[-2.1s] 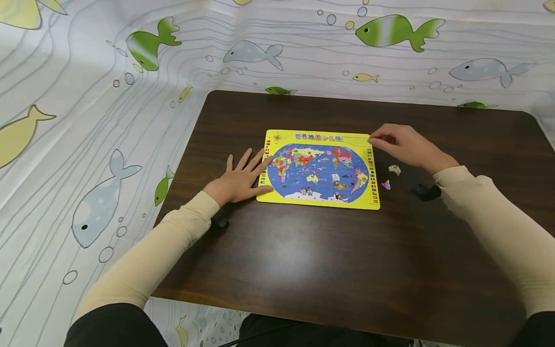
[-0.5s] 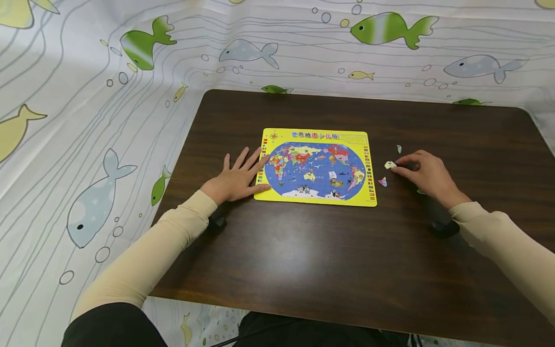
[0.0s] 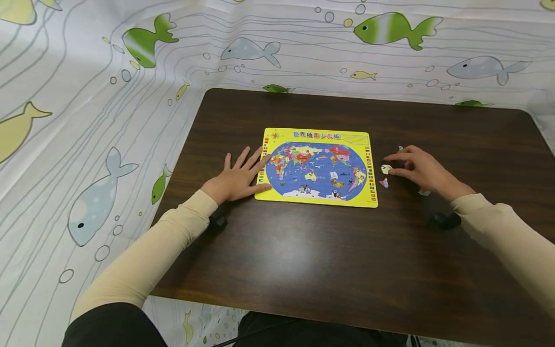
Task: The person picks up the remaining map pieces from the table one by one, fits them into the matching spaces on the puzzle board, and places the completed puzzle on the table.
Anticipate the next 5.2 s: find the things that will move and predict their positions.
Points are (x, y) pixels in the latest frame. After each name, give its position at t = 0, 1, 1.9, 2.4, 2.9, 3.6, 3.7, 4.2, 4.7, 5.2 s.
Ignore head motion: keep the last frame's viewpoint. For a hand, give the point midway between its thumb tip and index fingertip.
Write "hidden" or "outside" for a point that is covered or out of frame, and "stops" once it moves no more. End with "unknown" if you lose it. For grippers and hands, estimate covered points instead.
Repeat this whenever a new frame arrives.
pale yellow Australia puzzle piece: (386, 169) (388, 173) (388, 171) (389, 171) (389, 171) (386, 164) (378, 164) (322, 172) (311, 176) (311, 176)
right hand: (388, 167) (390, 167) (389, 173) (392, 175) (392, 174) (391, 170) (382, 171) (324, 176) (311, 179) (310, 179)

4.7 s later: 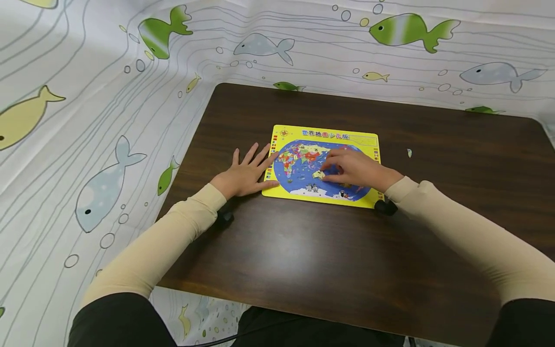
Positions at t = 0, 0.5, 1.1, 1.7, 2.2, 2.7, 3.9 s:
right hand: (319, 178) (318, 178) (351, 150) (416, 157) (411, 153) stops

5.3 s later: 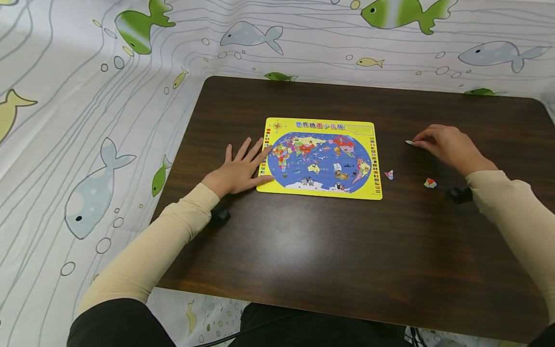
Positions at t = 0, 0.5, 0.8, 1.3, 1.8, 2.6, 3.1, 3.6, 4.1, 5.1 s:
slim pale green puzzle piece: (409, 143) (407, 140) (385, 139) (349, 152) stops
right hand: (415, 142) (412, 141) (389, 143) (353, 154) (351, 155) (412, 160) (439, 181) (432, 184) stops

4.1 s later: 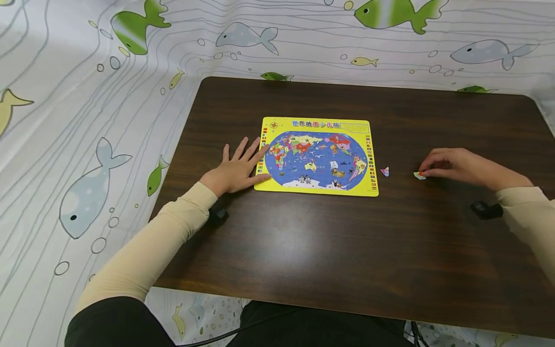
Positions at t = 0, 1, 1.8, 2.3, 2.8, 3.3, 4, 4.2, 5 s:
red and green multicolored puzzle piece: (420, 174) (418, 174) (413, 174) (380, 166) (303, 159) (280, 158) (277, 160) stops
right hand: (424, 176) (425, 177) (421, 178) (386, 172) (304, 163) (279, 160) (273, 161) (273, 162) (270, 164)

